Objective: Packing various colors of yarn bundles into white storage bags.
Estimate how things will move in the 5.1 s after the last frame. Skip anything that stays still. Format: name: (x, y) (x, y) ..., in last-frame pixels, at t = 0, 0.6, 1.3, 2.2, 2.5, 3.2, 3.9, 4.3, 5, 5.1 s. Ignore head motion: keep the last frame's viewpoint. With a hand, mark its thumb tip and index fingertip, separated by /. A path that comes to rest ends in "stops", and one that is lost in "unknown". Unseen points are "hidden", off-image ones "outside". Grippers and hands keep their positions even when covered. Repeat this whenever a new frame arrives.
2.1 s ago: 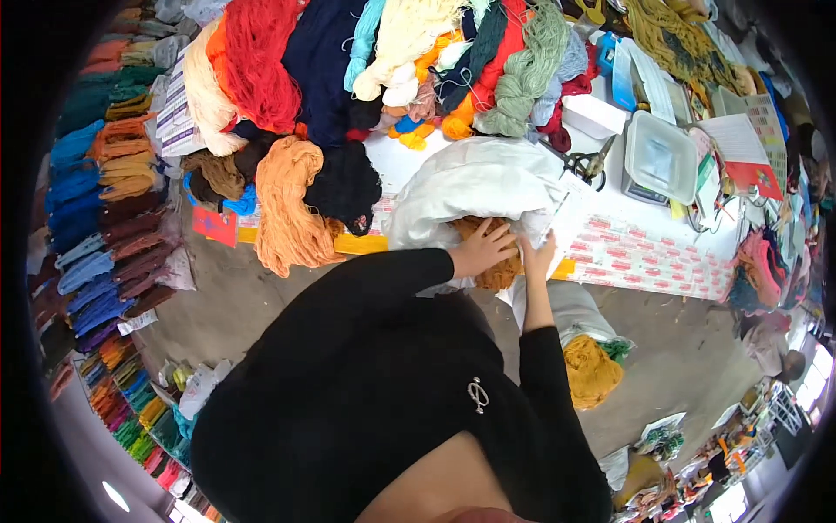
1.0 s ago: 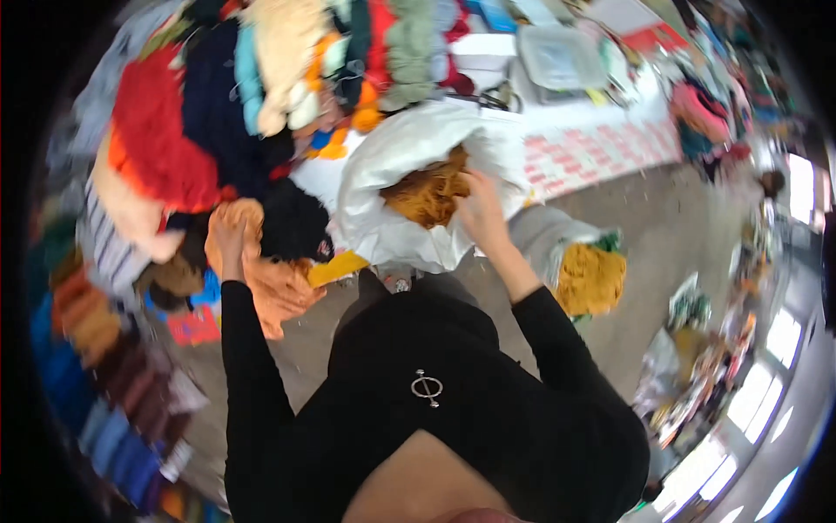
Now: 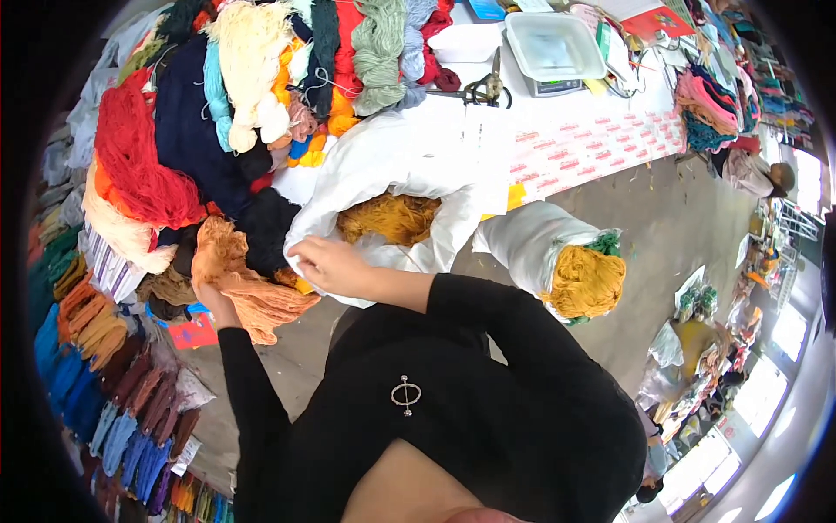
white woven sack: (385, 203) (407, 155) stops
large peach yarn bundle: (242, 277) (230, 293) (239, 324) (324, 276) (332, 269) (354, 261) (342, 263) (328, 300) (383, 271) (385, 271)
small peach yarn skein: hidden hidden hidden hidden hidden (231, 138) (90, 227) hidden hidden hidden
purple yarn skein: hidden hidden hidden (240, 307) (240, 307) (240, 307) (240, 307) (240, 307) (225, 298) (227, 290)
left hand: (197, 276)/(195, 265) (218, 291)/(218, 284) (269, 353)/(258, 337) (237, 310)/(225, 304) (323, 286)/(336, 275) (219, 150)/(229, 140) (76, 306)/(63, 278) (333, 335)/(320, 324) (244, 279)/(229, 278) (243, 284)/(232, 283)
right hand: (301, 271)/(291, 254) (312, 299)/(299, 288) (289, 354)/(276, 325) (344, 269)/(339, 251) (358, 276)/(358, 245) (395, 257)/(393, 231) (384, 259)/(384, 224) (361, 321)/(366, 271) (454, 281)/(437, 255) (458, 280)/(440, 254)

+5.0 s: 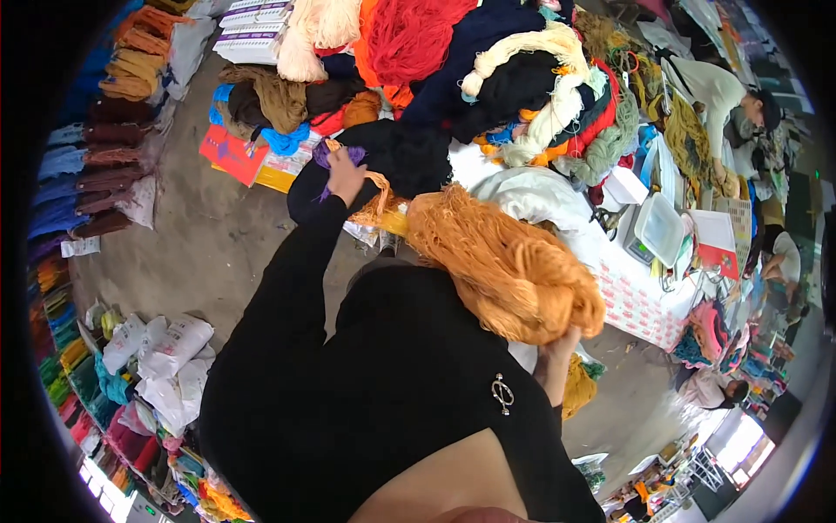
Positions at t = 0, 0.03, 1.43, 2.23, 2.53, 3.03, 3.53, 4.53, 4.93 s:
white woven sack: (536, 203) (536, 203) (536, 203) (536, 203) (536, 203) (536, 203) (536, 203) (535, 215) (530, 226)
large peach yarn bundle: (509, 268) (512, 269) (547, 295) (584, 286) (557, 276) (557, 233) (554, 225) (499, 249) (536, 226)
purple yarn skein: (334, 157) (339, 154) (317, 186) stops
left hand: (360, 163)/(349, 148) (350, 165)/(342, 154) (491, 286)/(519, 267) (499, 259)/(516, 216) (460, 236)/(473, 197) (543, 238)/(549, 205) (525, 248)/(539, 233) (496, 221)/(496, 207) (541, 157)/(534, 152)
right hand: (575, 309)/(565, 288) (580, 310)/(568, 289) (518, 296)/(534, 272) (582, 328)/(609, 257) (629, 322)/(622, 256) (552, 231)/(571, 209) (577, 254)/(583, 237) (507, 246)/(508, 224) (520, 235)/(524, 217)

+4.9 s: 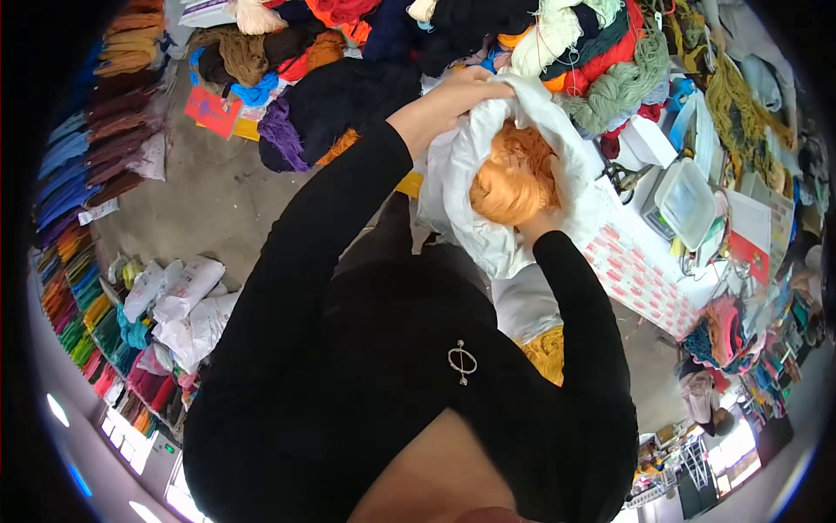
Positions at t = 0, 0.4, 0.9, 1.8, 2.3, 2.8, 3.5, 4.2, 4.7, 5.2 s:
large peach yarn bundle: (513, 177) (513, 195) stops
purple yarn skein: (280, 131) (275, 128) (294, 128) (658, 316) (760, 302) (717, 271) (717, 271) (717, 271) (717, 271) (721, 254)
left hand: (507, 91)/(504, 84) (300, 107)/(303, 105) (278, 97)/(277, 93) (462, 227)/(474, 224) (367, 203)/(372, 200) (383, 243)/(381, 243) (396, 217)/(398, 221) (388, 222)/(390, 222) (395, 221)/(398, 225) (389, 236)/(389, 238)
right hand: (500, 185)/(506, 164) (512, 238)/(520, 241) (506, 235)/(509, 225) (787, 407)/(789, 385) (790, 303)/(787, 289) (632, 261)/(633, 260) (561, 253)/(567, 250) (581, 243)/(581, 242) (594, 241)/(590, 239) (686, 213)/(688, 209)

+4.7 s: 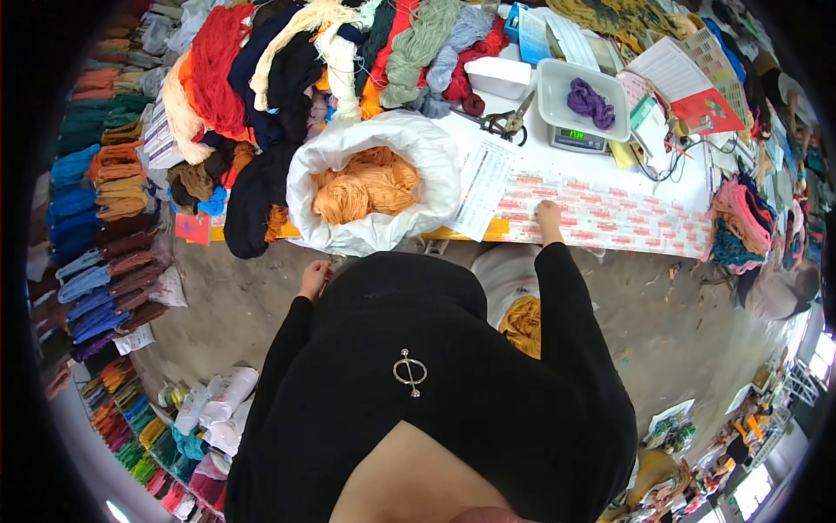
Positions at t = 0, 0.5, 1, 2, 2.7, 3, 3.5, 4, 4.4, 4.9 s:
purple yarn skein: (590, 103) (585, 87) (578, 82) (293, 254) (379, 199) (369, 201) (348, 206) stops
large black yarn bundle: (257, 196) (257, 196) (257, 196) (257, 196) (257, 196) (257, 196) (257, 196) (239, 201) (219, 211) (224, 221)
left hand: (327, 262)/(332, 265) (324, 274)/(327, 278) (316, 290)/(318, 293) (317, 261)/(329, 261) (368, 222)/(357, 202) (393, 268)/(400, 257) (276, 185)/(268, 175) (193, 222)/(199, 214) (161, 252)/(172, 233) (209, 243)/(211, 236)
right hand: (537, 205)/(535, 205) (596, 112)/(598, 108) (590, 102)/(596, 102) (424, 243)/(412, 239) (408, 133)/(413, 129) (382, 168)/(386, 158) (369, 188)/(373, 177) (281, 207)/(290, 202) (305, 159)/(318, 155) (244, 244)/(239, 233)

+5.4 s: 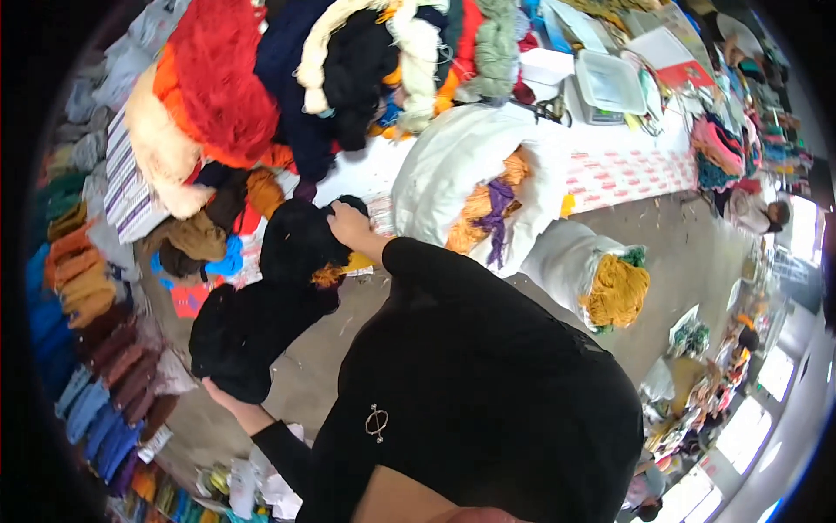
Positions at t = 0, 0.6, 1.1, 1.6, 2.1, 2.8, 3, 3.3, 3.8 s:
large black yarn bundle: (272, 294) (292, 323) (334, 309) (310, 330) (300, 336) (296, 322) (303, 317) (305, 328) (300, 336)
black yarn hank: hidden hidden hidden outside (253, 45) stops
small black yarn skein: (357, 72) (357, 72) (357, 72) (357, 72) (357, 72) (357, 72) (357, 72) (358, 66) (363, 56)
left hand: (206, 371)/(214, 345) (243, 381)/(253, 348) (272, 364)/(261, 319) (257, 372)/(249, 331) (263, 379)/(258, 345) (250, 355)/(248, 316) (256, 353)/(254, 315) (261, 367)/(258, 331) (261, 366)/(260, 332)
right hand: (328, 222)/(332, 215) (312, 447)/(262, 411) (392, 296)/(356, 250) unknown

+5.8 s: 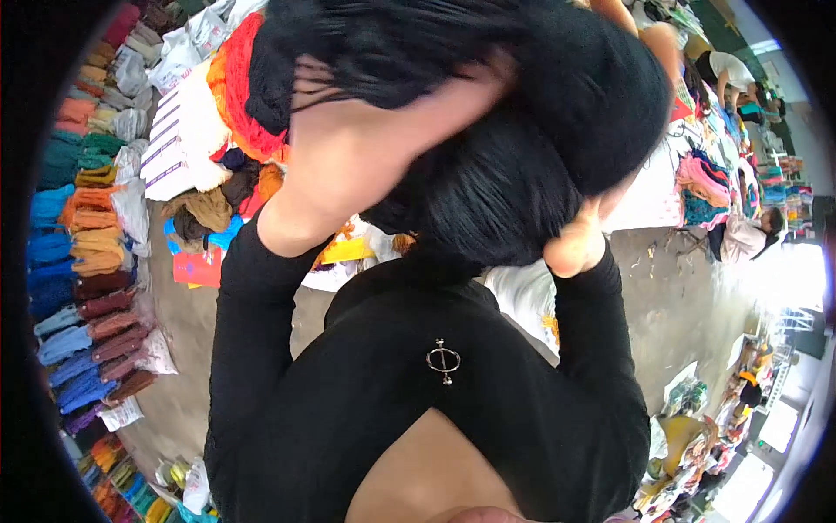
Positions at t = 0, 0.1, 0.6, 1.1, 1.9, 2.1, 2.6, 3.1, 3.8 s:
white woven sack: (441, 171) (441, 171) (441, 171) (440, 186) (481, 147) (470, 141) (435, 175) (417, 172) (400, 181)
large black yarn bundle: (490, 124) (558, 155) (350, 154) (491, 231) (432, 204) (431, 220) (422, 224) (452, 181) (417, 188)
rust orange yarn skein: (269, 183) (269, 183) (269, 183) (269, 183) (269, 183) (269, 183) (269, 183) (269, 183) (260, 198)
left hand: (383, 88)/(423, 49) (504, 130)/(539, 91) (269, 280)/(304, 142) (438, 212)/(443, 204) (457, 158)/(460, 152) (438, 158)/(442, 151) (388, 190)/(376, 186) (371, 124)/(371, 121) (272, 210)/(269, 209)
right hand: (518, 267)/(629, 42) (512, 278)/(636, 64) (305, 289)/(413, 91) (488, 181)/(497, 175) (496, 186)/(504, 173) (491, 197)/(488, 172) (432, 222)/(409, 211) (424, 196)/(420, 181) (418, 208)/(415, 200)

